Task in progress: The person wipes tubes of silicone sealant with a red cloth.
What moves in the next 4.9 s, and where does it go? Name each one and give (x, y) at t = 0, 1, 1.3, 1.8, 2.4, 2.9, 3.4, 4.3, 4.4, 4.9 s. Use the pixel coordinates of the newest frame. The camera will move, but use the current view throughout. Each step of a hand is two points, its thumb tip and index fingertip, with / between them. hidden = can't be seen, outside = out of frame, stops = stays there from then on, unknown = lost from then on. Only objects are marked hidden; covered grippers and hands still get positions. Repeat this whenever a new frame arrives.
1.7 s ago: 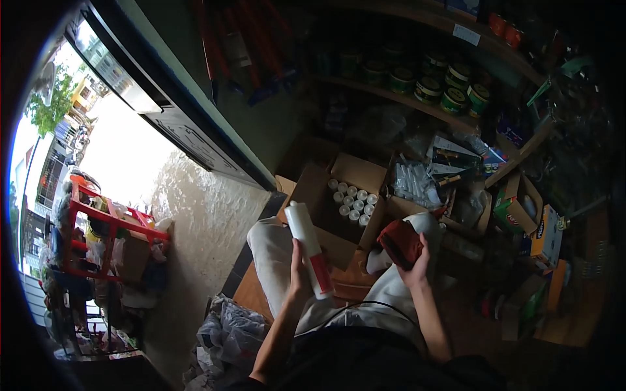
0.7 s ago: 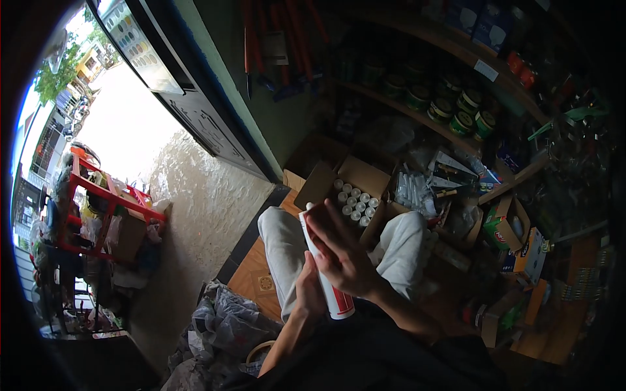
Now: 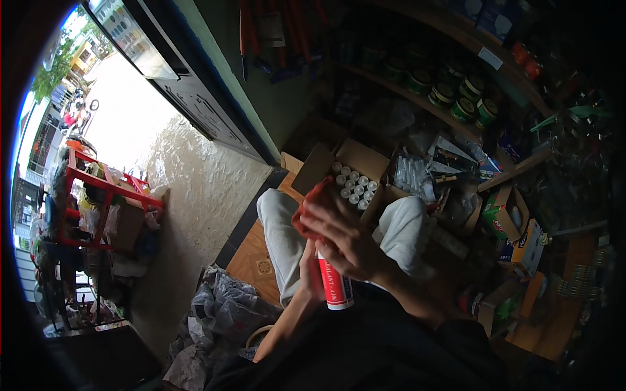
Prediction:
red cloth: (314, 210) (316, 238) (318, 245) (322, 254) (352, 245) (363, 208) (321, 251) (362, 258) (377, 247) (332, 259)
white Apollo sealant tube: (331, 262) (332, 264) (311, 251) (305, 254) (307, 252) (312, 268) (318, 239) (329, 240) (331, 247) (320, 232)
left hand: (310, 233)/(338, 218) (303, 233)/(333, 219) (281, 227)/(314, 204) (277, 229)/(316, 213) (292, 229)/(315, 226) (289, 243)/(318, 228) (296, 217)/(325, 211) (315, 228)/(322, 212) (314, 233)/(324, 213) (300, 226)/(297, 194)
right hand: (320, 243)/(308, 218) (325, 273)/(308, 255) (320, 280)/(303, 254) (339, 266)/(335, 235) (369, 231)/(370, 228) (378, 212)/(376, 205) (325, 270)/(331, 239) (339, 243)/(354, 211) (347, 235)/(366, 199) (326, 262)/(337, 228)

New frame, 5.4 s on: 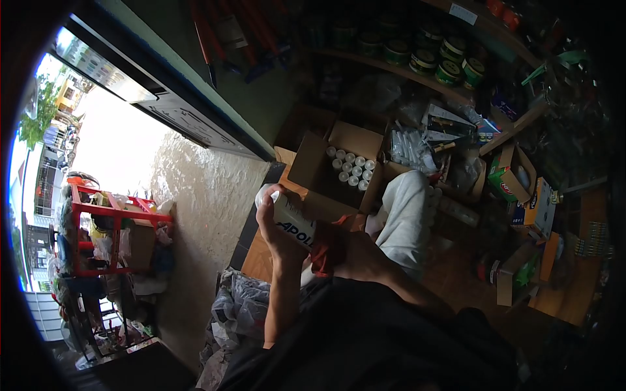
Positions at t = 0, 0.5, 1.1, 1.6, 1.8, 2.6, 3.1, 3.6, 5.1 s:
red cloth: (331, 245) (335, 225) (341, 233) (344, 195) (368, 168) (394, 151) (390, 180) (409, 162) (363, 180)
white Apollo sealant tube: (307, 231) (319, 219) (328, 223) (349, 220) (369, 190) (378, 189) (383, 197) (388, 212) (359, 185)
left hand: (264, 198)/(283, 190) (274, 191)/(289, 187) (308, 169)/(324, 172) (326, 196)/(297, 151) (377, 244)/(353, 204) (363, 236)/(346, 217) (378, 267)/(376, 252) (377, 273)/(381, 247) (314, 252)/(357, 261)
right hand: (318, 273)/(320, 233) (323, 246)/(327, 225) (330, 257)/(331, 230) (335, 196)/(344, 166) (365, 162)/(373, 141) (404, 139)/(394, 130) (396, 173)/(382, 160) (409, 164)/(384, 149) (350, 177)/(346, 152)

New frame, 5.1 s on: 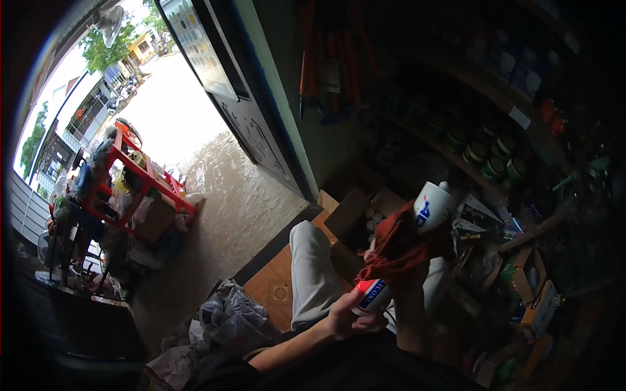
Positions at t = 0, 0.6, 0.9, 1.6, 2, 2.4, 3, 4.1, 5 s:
red cloth: (403, 245) (361, 270) (349, 307) (349, 321) (366, 291) (376, 304) (381, 285) (365, 309) (362, 296)
white Apollo sealant tube: (402, 248) (347, 254) (343, 269) (342, 277) (324, 257) (329, 274) (328, 264) (332, 255) (321, 265)
left hand: (354, 289)/(382, 307) (354, 237)/(339, 217) (348, 240)/(334, 227) (342, 245)/(346, 236) (287, 205)/(284, 204) (283, 223)/(287, 220) (294, 215)/(297, 216) (283, 209)/(321, 195) (274, 222)/(305, 209)
right hand: (396, 240)/(395, 218) (341, 282)/(348, 266) (334, 308)/(342, 285) (329, 304)/(340, 279) (347, 298)/(362, 273) (363, 318)/(351, 293) (362, 300)/(374, 275) (362, 288)/(342, 283) (363, 292)/(337, 295)

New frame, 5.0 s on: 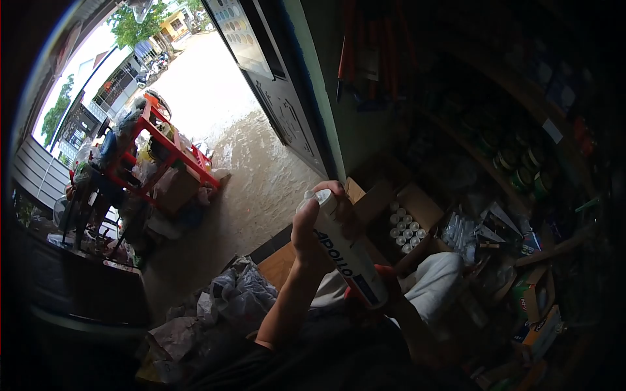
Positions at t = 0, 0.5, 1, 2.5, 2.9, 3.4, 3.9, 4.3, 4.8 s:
red cloth: (379, 288) (373, 296) (438, 305) (443, 344) (430, 298) (431, 290) (445, 289) (461, 281) (458, 238)
white Apollo sealant tube: (346, 249) (356, 265) (386, 256) (444, 335) (434, 295) (442, 282) (451, 274) hidden hidden
left hand: (305, 199)/(338, 190) (302, 210)/(338, 214) (386, 224)/(374, 201) (331, 264)/(327, 240) (328, 251)/(309, 238) (331, 248)/(313, 236) (324, 250)/(306, 238) (319, 253)/(302, 241) (387, 253)/(390, 247)
right hand: (381, 284)/(354, 284) (375, 284)/(352, 289) (437, 308)/(425, 301) (438, 340)/(455, 339) (428, 293)/(432, 298) (429, 290)/(433, 293) (449, 283)/(448, 287) (480, 286)/(475, 273) (472, 248)/(464, 229)

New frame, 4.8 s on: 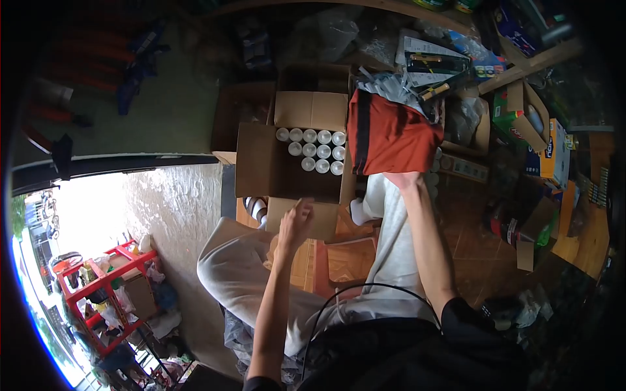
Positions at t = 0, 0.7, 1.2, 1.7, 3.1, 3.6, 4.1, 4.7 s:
red cloth: (391, 135) (373, 128) hidden hidden (304, 387) (289, 355) (308, 365) (276, 385)
white Apollo sealant tube: (308, 164) (307, 165) (302, 166) (302, 167) outside (319, 350) (300, 384) (283, 376)
left hand: (313, 213)/(310, 202) (313, 169)/(302, 156) (299, 173)/(283, 161) (312, 170)/(298, 161) outside (358, 368)/(338, 340) outside outside/(316, 378)
right hand: (424, 134)/(392, 116) (398, 128)/(372, 116) unknown

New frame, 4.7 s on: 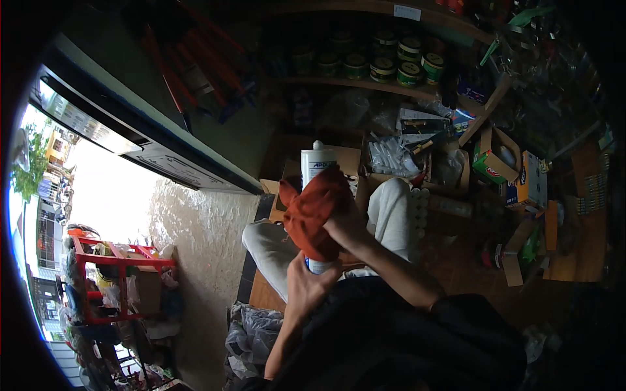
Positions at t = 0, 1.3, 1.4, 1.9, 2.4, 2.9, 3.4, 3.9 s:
red cloth: (315, 210) (334, 227) (335, 224) (299, 248) (320, 294) (306, 265) (295, 252) (332, 259)
white Apollo sealant tube: (319, 208) (326, 224) (325, 216) (290, 244) (306, 281) (260, 244) (299, 254) (298, 259)
left hand: (342, 268)/(328, 258) (312, 267)/(337, 277) (314, 258)/(340, 273) (252, 208)/(251, 201) (268, 253)/(275, 233) (208, 206)/(212, 198) (261, 193)/(274, 211) (226, 214)/(236, 227)
right hand: (306, 207)/(315, 177) (350, 196)/(315, 205) (335, 216)/(317, 214) (295, 273)/(287, 244) (304, 293)/(285, 272) (298, 284)/(289, 254) (282, 263)/(277, 232) (299, 248)/(299, 230)

